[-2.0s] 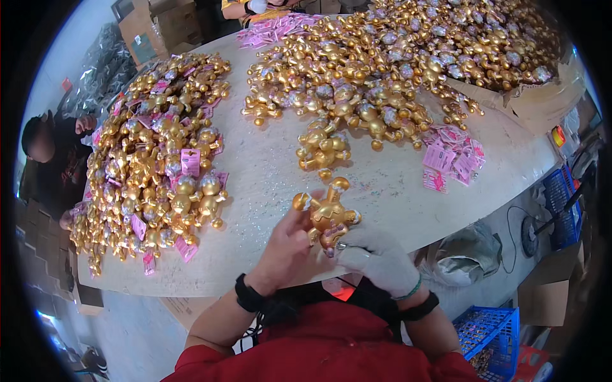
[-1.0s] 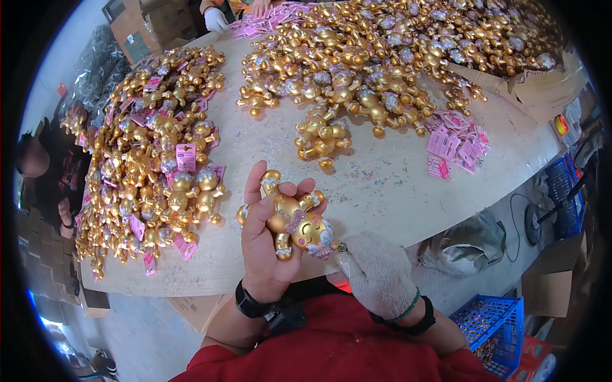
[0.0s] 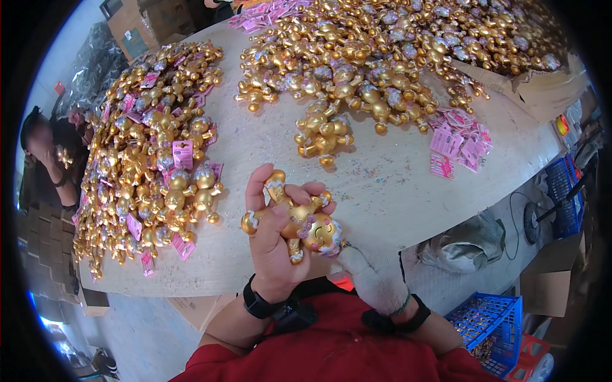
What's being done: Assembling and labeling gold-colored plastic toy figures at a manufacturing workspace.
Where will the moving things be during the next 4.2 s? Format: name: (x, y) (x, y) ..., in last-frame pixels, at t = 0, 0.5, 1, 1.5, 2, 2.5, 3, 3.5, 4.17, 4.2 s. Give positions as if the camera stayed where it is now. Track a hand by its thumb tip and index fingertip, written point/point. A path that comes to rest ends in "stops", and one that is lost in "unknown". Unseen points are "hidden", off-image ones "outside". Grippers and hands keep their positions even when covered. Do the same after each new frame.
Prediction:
gold toy figure: (298, 220) (307, 212) (225, 197) (137, 140) hidden hidden hidden hidden hidden hidden
pink label tag: (442, 166) (442, 166) (442, 166) (442, 166) (442, 166) (415, 177) (435, 188) (434, 206) (445, 212) (446, 214)
pink label tag: hidden hidden hidden hidden hidden hidden (423, 178) (423, 170) (419, 160) (417, 160)
left hand: (281, 207)/(268, 165) (299, 205)/(283, 158) (206, 180)/(201, 146) (140, 153)/(121, 129) (435, 166)/(430, 148) (411, 182)/(400, 179) (409, 201)/(416, 187) (416, 155)/(429, 164) (414, 151)/(424, 154) (410, 147)/(419, 150)
right hand: (337, 252)/(334, 253) (342, 245)/(333, 247) (325, 238)/(314, 217) (375, 217)/(375, 207) (439, 211)/(435, 204) (425, 204)/(419, 202) (434, 191)/(426, 182) (433, 214)/(424, 201) (444, 218)/(437, 211) (444, 220)/(437, 215)

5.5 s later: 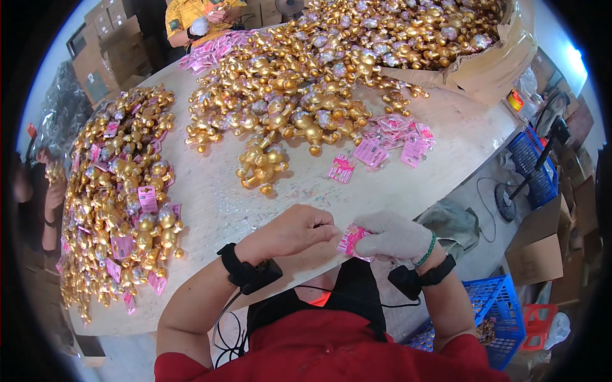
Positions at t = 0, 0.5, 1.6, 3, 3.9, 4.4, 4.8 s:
gold toy figure: (260, 157) (260, 157) (260, 157) (234, 136) (266, 238) (292, 321) (301, 326)
pink label tag: (355, 242) (354, 248) (337, 241) (349, 264) (327, 288) hidden hidden
left hand: (336, 233)/(325, 237) (333, 237)/(327, 237) (334, 226)/(325, 250) (236, 139)/(239, 133) (283, 263)/(292, 228) (300, 336)/(306, 311) (309, 341)/(314, 318)
right hand: (362, 248)/(362, 249) (361, 255)/(361, 255) (335, 247)/(326, 222) (337, 235)/(329, 235) (309, 255)/(300, 255) (330, 319)/(336, 316) (338, 322)/(340, 319)

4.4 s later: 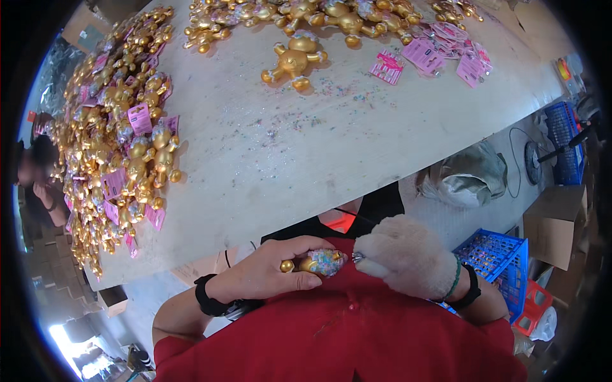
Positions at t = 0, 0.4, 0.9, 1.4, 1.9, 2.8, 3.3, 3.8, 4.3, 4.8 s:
gold toy figure: (314, 263) (325, 268) (331, 276) (334, 277) (335, 278) (339, 283) (315, 252) (206, 183) (138, 130) (138, 130)
pink label tag: (387, 68) (387, 68) (387, 68) (387, 68) (387, 68) (387, 68) (387, 68) (387, 68) (392, 65) (400, 100)
left hand: (322, 284)/(332, 248) (332, 289)/(341, 257) (338, 296)/(347, 264) (341, 296)/(349, 265) (342, 295)/(347, 269) (345, 299)/(350, 273) (322, 272)/(327, 228) (166, 130)/(150, 85) (395, 72)/(372, 59) (398, 100)/(403, 105)
right hand: (361, 263)/(370, 258) (369, 266)/(373, 261) (369, 272)/(374, 270) (373, 278)/(378, 274) (373, 274)/(379, 272) (374, 281)/(380, 279) (371, 265)/(354, 235) (411, 131)/(401, 125) (431, 113)/(421, 109) (419, 111)/(408, 113)

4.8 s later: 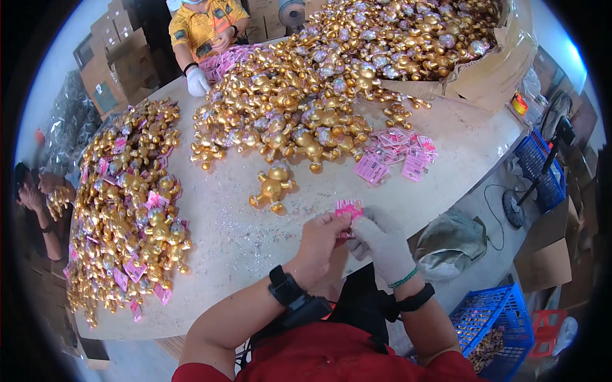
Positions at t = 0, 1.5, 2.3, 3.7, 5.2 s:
gold toy figure: (273, 189) (273, 189) (273, 231) (317, 358) (174, 242)
pink label tag: (348, 214) hidden hidden hidden (221, 216)
left hand: (347, 214)/(353, 216) (349, 253)/(341, 249) (282, 231)/(285, 202) (312, 366)/(323, 344) (194, 249)/(168, 209)
right hand: (362, 220)/(355, 222) (348, 259)/(349, 248) (354, 254)/(350, 250) (343, 351)/(345, 349) (329, 261)/(320, 242)

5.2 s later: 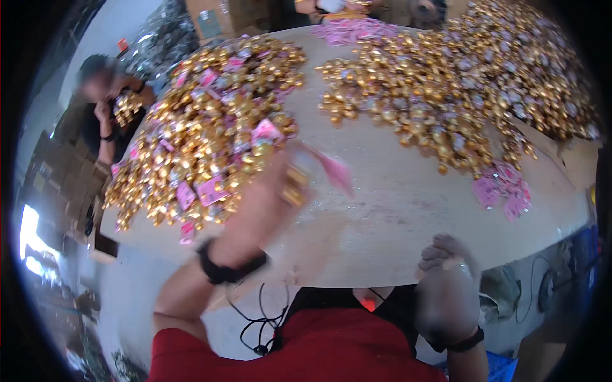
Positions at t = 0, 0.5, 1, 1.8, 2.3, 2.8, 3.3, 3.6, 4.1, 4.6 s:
pink label tag: (337, 174) (237, 94) stops
pink label tag: (487, 191) (487, 191) (484, 196) (456, 234) (452, 241) hidden hidden hidden hidden hidden
gold toy figure: hidden hidden hidden hidden hidden hidden hidden (341, 98) (357, 134) (367, 161)
gold toy figure: hidden hidden hidden hidden hidden hidden hidden hidden (384, 118) (368, 140)
left hand: (307, 197)/(299, 145) (385, 176)/(392, 154) (473, 200)/(483, 180) (451, 224)/(463, 226) (429, 253)/(423, 264) (432, 287)/(436, 288) (398, 262)/(388, 263) (351, 127)/(354, 111) (346, 138)/(351, 113) (354, 158)/(340, 130)
right hand: (442, 261)/(435, 240) (469, 241)/(468, 233) (466, 242)/(468, 234) (473, 230)/(472, 213) (463, 238)/(461, 241) (405, 303)/(425, 251) (397, 279)/(405, 267) (430, 244)/(430, 241) (427, 250)/(427, 248) (430, 248)/(430, 241)

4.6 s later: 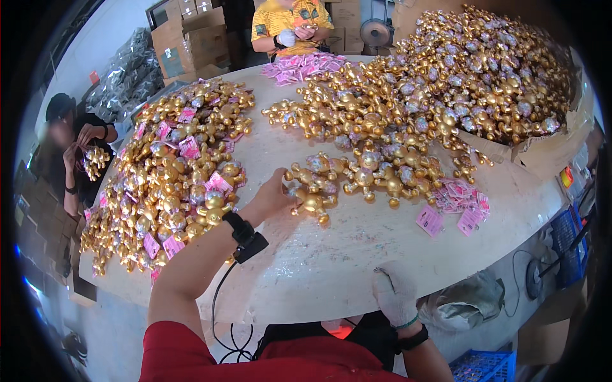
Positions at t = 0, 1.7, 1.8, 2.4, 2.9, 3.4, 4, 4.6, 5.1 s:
pink label tag: hidden (376, 318) (361, 331) hidden hidden hidden hidden hidden hidden
gold toy figure: (313, 202) (356, 258) (332, 262) (330, 346) (336, 349) (343, 353) (344, 361) (341, 365) (341, 370)
left hand: (299, 201)/(285, 175) (314, 279)/(318, 241) (318, 285)/(345, 271) (326, 362)/(336, 346) (333, 366)/(342, 349) (338, 371)/(346, 355) (342, 377)/(333, 363) (338, 380)/(334, 364) (335, 381)/(333, 369)
right hand: (379, 278)/(378, 271) (366, 294)/(354, 292) (359, 309)/(347, 307) (360, 352)/(364, 350) (366, 347)/(367, 343) (369, 355)/(377, 353) (370, 365)/(373, 362) (359, 370)/(365, 368) (367, 374)/(371, 373)

